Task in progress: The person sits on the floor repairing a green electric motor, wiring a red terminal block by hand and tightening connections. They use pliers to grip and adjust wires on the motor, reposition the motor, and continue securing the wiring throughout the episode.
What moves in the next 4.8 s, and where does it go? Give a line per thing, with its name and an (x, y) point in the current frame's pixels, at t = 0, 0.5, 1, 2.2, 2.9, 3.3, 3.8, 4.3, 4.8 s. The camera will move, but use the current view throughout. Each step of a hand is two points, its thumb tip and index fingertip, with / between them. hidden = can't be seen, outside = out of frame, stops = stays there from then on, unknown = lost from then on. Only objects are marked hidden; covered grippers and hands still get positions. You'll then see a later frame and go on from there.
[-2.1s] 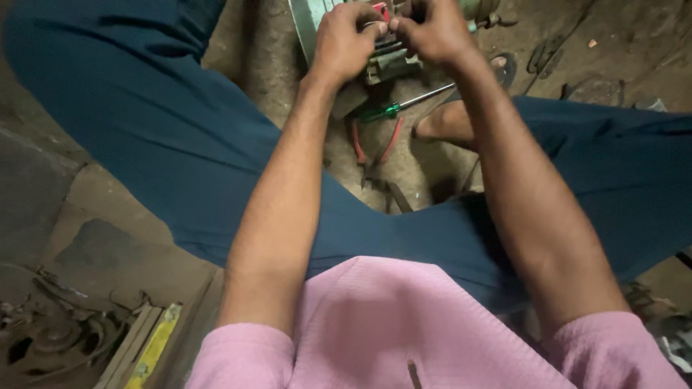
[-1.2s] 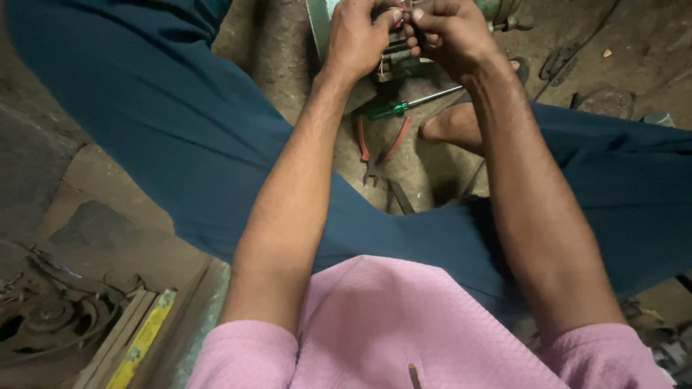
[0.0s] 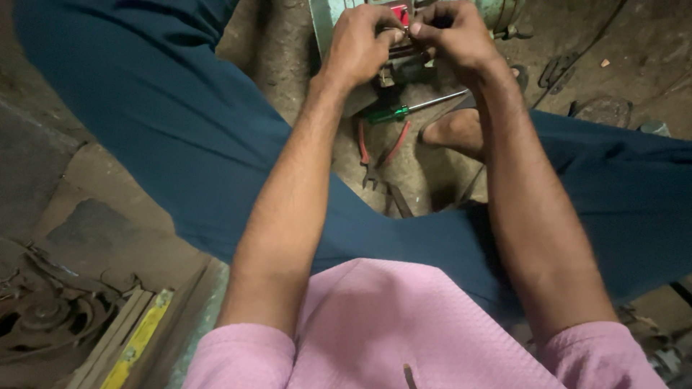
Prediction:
red terminal block with white wires: (400, 15) (400, 11) (395, 14) (394, 20) (392, 17) (382, 23) (387, 15) (387, 31) (382, 23)
left hand: (397, 33)/(397, 23) (399, 24)/(396, 16) (390, 11)/(388, 0) (390, 22)/(384, 14) (391, 26)/(385, 14) (372, 6)/outside outside (396, 36)/(395, 18) (381, 38)/(381, 26)
right hand: (403, 22)/(407, 23) (401, 18)/(408, 11) (409, 8)/(408, 18) (415, 15)/(400, 36) (409, 23)/(415, 28) (380, 16)/(383, 9) (376, 24)/(384, 26) (406, 22)/(412, 24) (427, 33)/(431, 24)

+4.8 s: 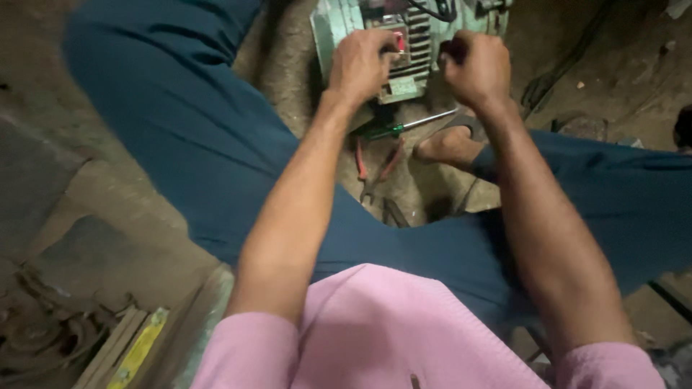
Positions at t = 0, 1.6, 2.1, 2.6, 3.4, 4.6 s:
red terminal block with white wires: (397, 42) (393, 56) (394, 54) (396, 54) (399, 59) (394, 63)
left hand: (395, 54)/(396, 44) (385, 42)/(383, 36) (384, 45)/(379, 38) (387, 50)/(385, 46) (392, 52)/(388, 42) (391, 51)/(393, 45)
right hand: (435, 51)/(438, 44) (392, 34)/(398, 32) (389, 30)/(392, 29) (411, 23)/(410, 35) (420, 47)/(422, 40) (395, 46)/(395, 42)

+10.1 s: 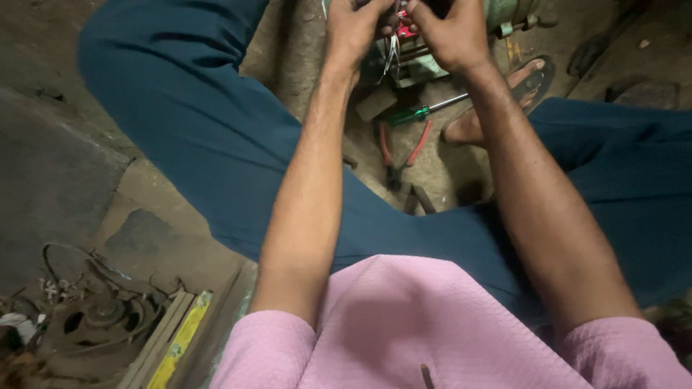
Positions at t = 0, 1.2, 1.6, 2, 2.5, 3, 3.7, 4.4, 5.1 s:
left hand: outside (407, 6)/outside outside outside/(400, 1) unknown

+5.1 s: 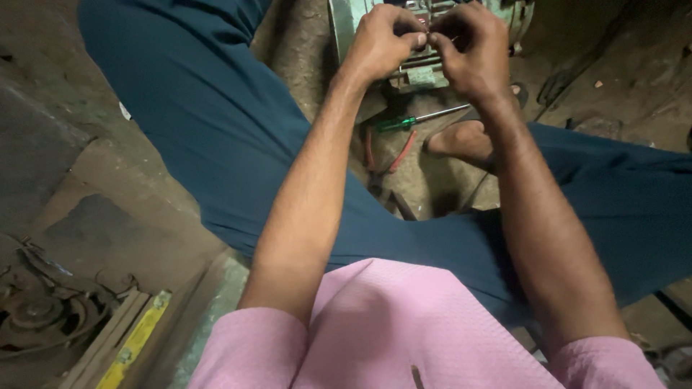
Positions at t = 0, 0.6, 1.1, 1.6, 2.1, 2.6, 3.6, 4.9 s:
left hand: (421, 38)/(419, 25) (431, 17)/(433, 12) (423, 31)/(421, 20) (421, 24)/(420, 14) (425, 30)/(425, 17) (422, 28)/(424, 23) (423, 26)/(426, 17) (424, 14)/(425, 6)
right hand: (434, 39)/(442, 26) (436, 36)/(444, 28) (440, 34)/(445, 27) (453, 36)/(457, 22) (443, 32)/(447, 29) (456, 38)/(459, 6) (439, 27)/(442, 39) (449, 16)/(454, 16)

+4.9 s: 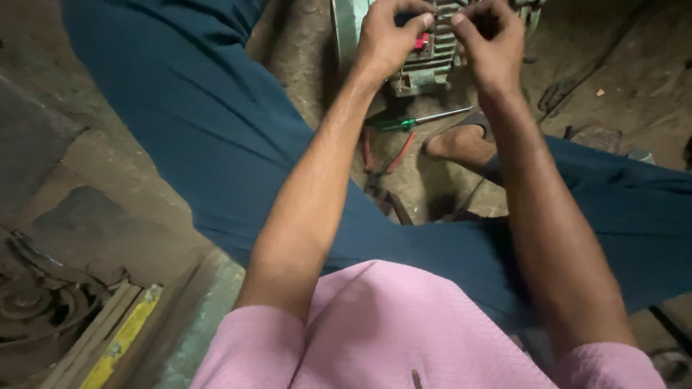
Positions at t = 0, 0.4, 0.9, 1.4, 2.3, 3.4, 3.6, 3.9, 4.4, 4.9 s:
left hand: (430, 18)/(431, 9) (434, 18)/(434, 9) (423, 20)/(427, 12) (425, 15)/(427, 6) (425, 9)/(426, 7) (430, 22)/(428, 18) (430, 29)/(430, 26) (432, 47)/(439, 33) (427, 28)/(432, 3) (430, 25)/(425, 9)
right hand: (456, 22)/(461, 22) (449, 26)/(458, 20) (455, 21)/(449, 31) (436, 22)/(445, 1) (433, 27)/(439, 17) (435, 32)/(444, 26) (439, 40)/(440, 46) (447, 44)/(447, 52) (448, 39)/(452, 20) (448, 24)/(441, 38)

